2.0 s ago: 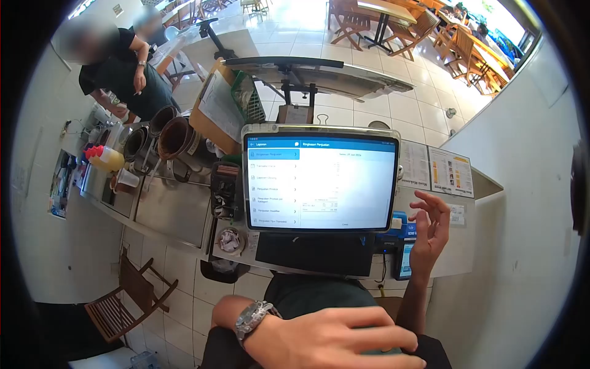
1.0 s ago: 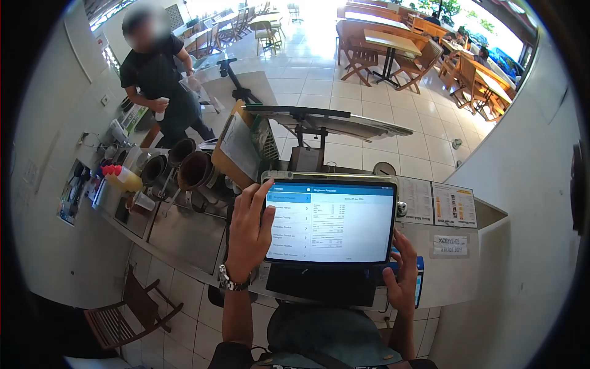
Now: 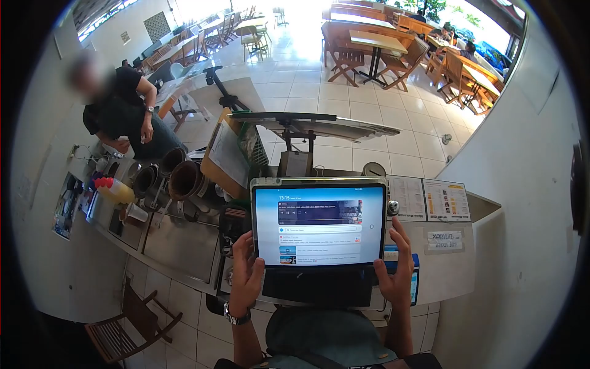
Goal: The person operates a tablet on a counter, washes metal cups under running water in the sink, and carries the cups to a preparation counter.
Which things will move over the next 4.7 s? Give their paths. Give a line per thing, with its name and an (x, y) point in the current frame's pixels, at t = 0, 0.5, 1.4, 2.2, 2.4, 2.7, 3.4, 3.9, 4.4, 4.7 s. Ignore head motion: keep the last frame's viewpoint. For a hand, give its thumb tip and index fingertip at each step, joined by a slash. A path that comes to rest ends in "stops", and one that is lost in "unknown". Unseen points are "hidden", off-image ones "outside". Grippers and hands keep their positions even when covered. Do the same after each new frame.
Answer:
left hand: (263, 259)/(250, 232) (292, 245)/(274, 212) (292, 242)/(279, 214) (291, 239)/(278, 213) (291, 239)/(279, 213) (291, 239)/(282, 214) (259, 274)/(260, 272) (284, 285)/(288, 295) (307, 294)/(295, 288) (292, 284)/(258, 261)

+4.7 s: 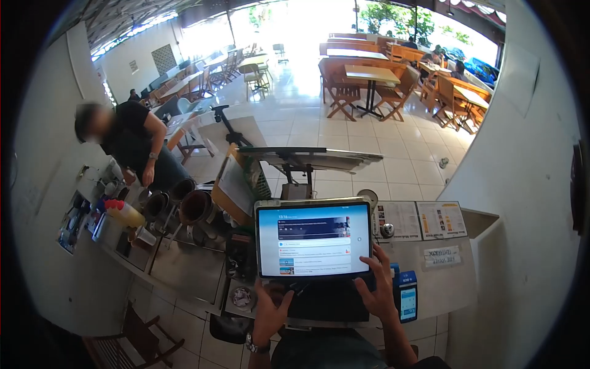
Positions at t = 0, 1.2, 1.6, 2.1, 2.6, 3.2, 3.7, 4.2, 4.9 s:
left hand: (291, 294)/(261, 274) (291, 289)/(257, 258) (283, 278)/(250, 248) (278, 274)/(255, 248) (262, 238)/(258, 218) (261, 233)/(257, 214) (260, 232)/(257, 215) (260, 232)/(259, 215) (253, 251)/(244, 230)
right hand: (354, 282)/(363, 259) (360, 269)/(369, 245) (360, 273)/(367, 251) (357, 275)/(367, 252) (359, 280)/(375, 253) (362, 277)/(376, 251) (365, 278)/(375, 255) (371, 278)/(375, 256) (374, 282)/(378, 261)

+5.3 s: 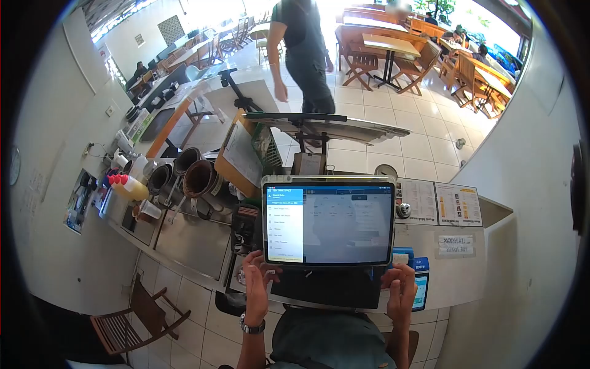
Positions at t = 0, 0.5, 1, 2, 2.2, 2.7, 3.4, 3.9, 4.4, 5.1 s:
left hand: (250, 264)/(260, 251) (258, 256)/(257, 237) (279, 215)/(269, 188) (273, 256)/(256, 231) (278, 236)/(261, 207) (281, 226)/(267, 198) (244, 255)/(244, 258) (234, 255)/(235, 260) (228, 255)/(231, 258) (235, 260)/(235, 261)
right hand: (397, 277)/(394, 266) (370, 270)/(378, 250) (373, 281)/(389, 253) (373, 271)/(380, 250) (374, 273)/(387, 248) (375, 273)/(389, 248) (392, 269)/(401, 247) (395, 273)/(404, 255) (390, 271)/(400, 253) (359, 240)/(366, 217)

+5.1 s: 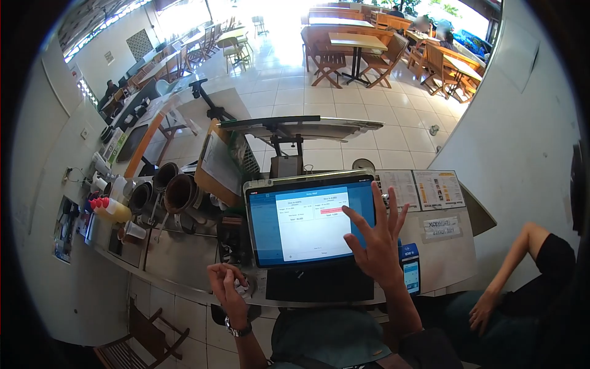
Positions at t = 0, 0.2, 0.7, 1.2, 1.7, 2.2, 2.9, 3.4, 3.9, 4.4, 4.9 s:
left hand: (227, 270)/(227, 271) (236, 275)/(232, 274) (260, 246)/(248, 227) (262, 258)/(249, 231) (255, 255)/(249, 231) (253, 254)/(249, 231) (250, 253)/(248, 232) (253, 246)/(246, 223) (251, 229)/(242, 205) (250, 228)/(241, 206) (252, 221)/(245, 201)
right hand: (345, 234)/(349, 210) (365, 241)/(367, 216) (372, 259)/(383, 233) (366, 255)/(377, 227) (361, 215)/(366, 192) (367, 212)/(368, 191) (330, 232)/(327, 212) (343, 224)/(348, 197) (333, 219)/(333, 197) (382, 209)/(382, 198) (345, 221)/(345, 205)

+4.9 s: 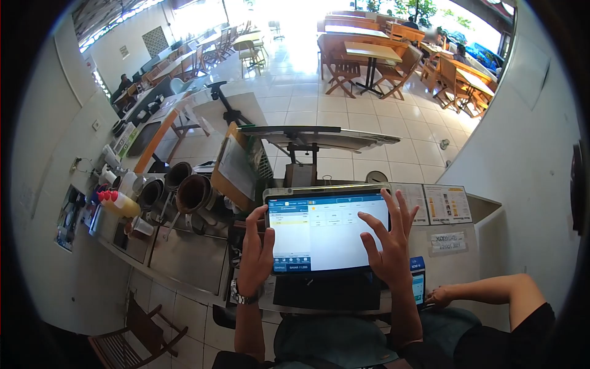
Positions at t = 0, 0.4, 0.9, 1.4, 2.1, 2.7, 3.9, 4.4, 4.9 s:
left hand: (271, 228)/(264, 208) (272, 227)/(266, 208) (268, 237)/(255, 214) (254, 269)/(249, 253) (263, 250)/(248, 222) (273, 237)/(264, 210) (262, 258)/(257, 233) (274, 276)/(262, 247) (322, 324)/(320, 319)
right hand: (362, 232)/(362, 217) (375, 239)/(377, 222) (373, 244)/(376, 226) (341, 236)/(348, 203) (401, 253)/(407, 220) (388, 269)/(398, 237) (389, 279)/(400, 252) (396, 278)/(399, 258) (356, 274)/(362, 251)

